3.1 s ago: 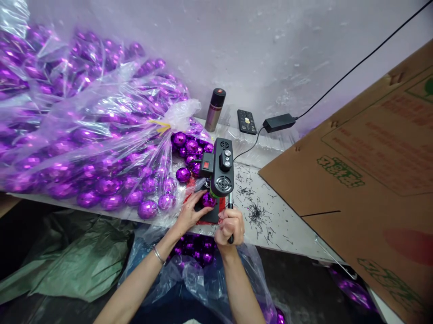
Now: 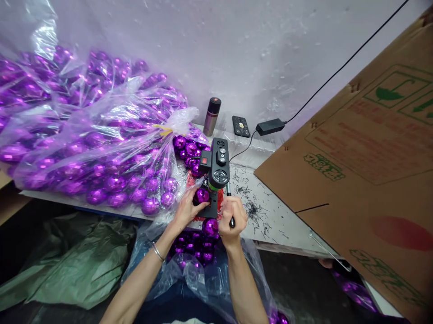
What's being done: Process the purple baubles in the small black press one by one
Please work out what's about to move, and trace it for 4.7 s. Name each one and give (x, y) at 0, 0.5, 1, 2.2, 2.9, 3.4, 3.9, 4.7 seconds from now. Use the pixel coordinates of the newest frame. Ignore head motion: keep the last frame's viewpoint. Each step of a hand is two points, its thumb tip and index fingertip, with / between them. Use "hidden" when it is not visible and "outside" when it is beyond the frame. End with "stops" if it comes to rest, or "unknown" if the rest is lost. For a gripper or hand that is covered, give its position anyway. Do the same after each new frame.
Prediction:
purple bauble: (202, 195) (207, 197) (207, 198) (208, 197) (201, 231) hidden hidden hidden
purple bauble: hidden hidden hidden hidden hidden (195, 166) (198, 176) (204, 194)
left hand: (206, 202)/(201, 186) (211, 204)/(206, 188) (211, 203)/(206, 189) (210, 203)/(207, 189) (201, 236)/(197, 212) (202, 174)/(200, 165) unknown

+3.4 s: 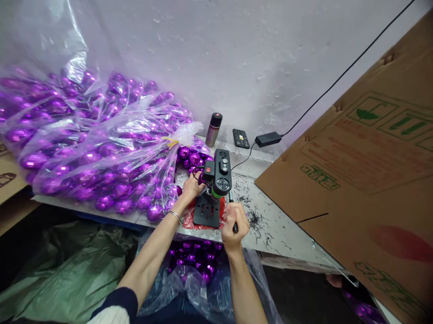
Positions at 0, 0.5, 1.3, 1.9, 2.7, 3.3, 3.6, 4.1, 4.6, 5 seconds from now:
black press lever handle: (235, 224) (236, 224) (239, 221) (238, 224) (230, 230) (227, 232) (241, 223) (235, 227) (233, 227) (236, 225)
purple bauble: (198, 176) (200, 185) (206, 203) (209, 207) (209, 207) (209, 209) (209, 207) hidden hidden hidden
purple bauble: hidden hidden (182, 194) (182, 194) (182, 194) (182, 194) (182, 194) (182, 194) (178, 189) (192, 200)
right hand: (231, 210)/(224, 222) (232, 208)/(225, 220) (233, 205)/(226, 215) (232, 208)/(226, 219) (229, 221)/(222, 228) (227, 222)/(220, 227) (234, 208)/(226, 218) (230, 214)/(223, 224) (229, 214)/(224, 225) (231, 210)/(225, 222)

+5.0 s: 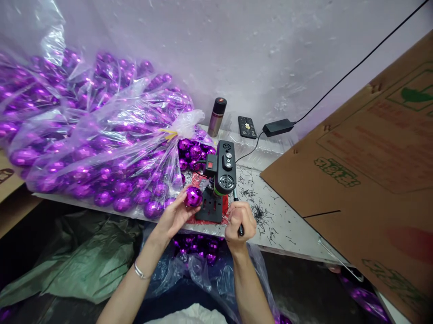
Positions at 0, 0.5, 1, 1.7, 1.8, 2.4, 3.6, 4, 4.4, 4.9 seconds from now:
black press lever handle: (240, 227) (246, 221) (246, 223) (244, 227) (243, 227) (238, 231) (229, 230) (243, 225) (239, 227) (237, 227)
purple bauble: (194, 196) (202, 202) (206, 196) (209, 197) (210, 198) (212, 201) (212, 202) (212, 219) hidden hidden
left hand: (188, 193)/(193, 186) (200, 198)/(199, 191) (206, 199)/(199, 188) (212, 203)/(206, 189) (213, 205)/(207, 191) (215, 210)/(210, 193) (215, 209)/(210, 193) (214, 232)/(211, 211) (187, 191)/(190, 179) (188, 182)/(183, 167)
right hand: (234, 210)/(228, 223) (239, 204)/(231, 217) (238, 205)/(230, 216) (238, 208)/(229, 220) (238, 208)/(229, 220) (233, 214)/(227, 225) (229, 222)/(221, 226) (239, 208)/(229, 219) (236, 212)/(227, 224) (235, 214)/(226, 224)

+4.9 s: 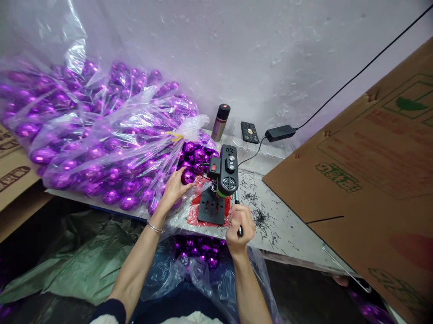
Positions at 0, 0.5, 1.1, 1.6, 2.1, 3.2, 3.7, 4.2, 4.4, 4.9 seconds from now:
black press lever handle: (239, 228) (242, 223) hidden hidden hidden (244, 215) stops
purple bauble: (188, 176) (194, 201) (281, 307) hidden hidden hidden hidden hidden hidden hidden
purple bauble: hidden hidden (182, 205) (175, 203) (169, 201) (208, 223) (212, 220) (210, 200) (214, 200) (215, 202)
left hand: (192, 183)/(187, 169) (203, 209)/(195, 190) (202, 225)/(205, 213) unknown
right hand: (238, 214)/(228, 224) (233, 212)/(232, 210) (296, 309)/(278, 292) unknown

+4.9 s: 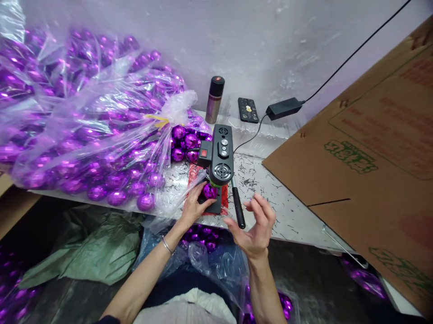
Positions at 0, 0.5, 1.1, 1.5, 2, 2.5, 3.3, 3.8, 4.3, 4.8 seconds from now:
black press lever handle: (238, 208) (231, 221) (229, 222) (235, 221) stops
purple bauble: hidden hidden hidden hidden (178, 156) (184, 163) (199, 192) (208, 190) (204, 189) (210, 191)
left hand: (215, 198)/(207, 182) (216, 199)/(209, 184) (216, 198)/(209, 184) (215, 199)/(209, 183) (187, 168)/(185, 158) (192, 161)/(185, 155) (203, 196)/(200, 182) (211, 197)/(207, 182) (207, 197)/(203, 180) (214, 200)/(210, 183)
right hand: (227, 217)/(245, 202) (226, 214)/(220, 218) (228, 215)/(219, 218) (232, 206)/(222, 213) (230, 205)/(223, 219) (232, 203)/(224, 218) (232, 201)/(225, 215) (232, 203)/(224, 215) stops

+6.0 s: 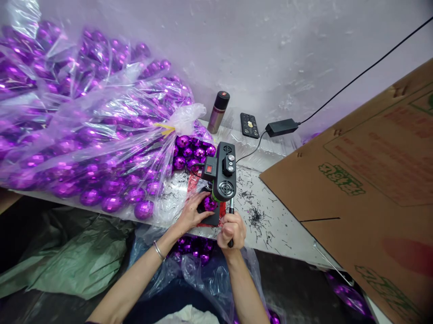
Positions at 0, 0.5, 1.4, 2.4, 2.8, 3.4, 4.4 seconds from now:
black press lever handle: (231, 238) (247, 234) (236, 237) (243, 236) (242, 237) (239, 237) (230, 237)
purple bauble: hidden hidden (190, 164) (206, 203) (207, 203) (208, 201) (210, 201)
left hand: (212, 212)/(210, 194) (210, 215)/(208, 198) (196, 168)/(194, 157) (209, 209)/(206, 195) (210, 210)/(208, 195) stops
right hand: (229, 228)/(221, 232) (239, 216)/(230, 229) (232, 220)/(224, 233) (236, 217)/(227, 228) (236, 217)/(227, 230) (233, 220)/(225, 231) (229, 226)/(220, 232)

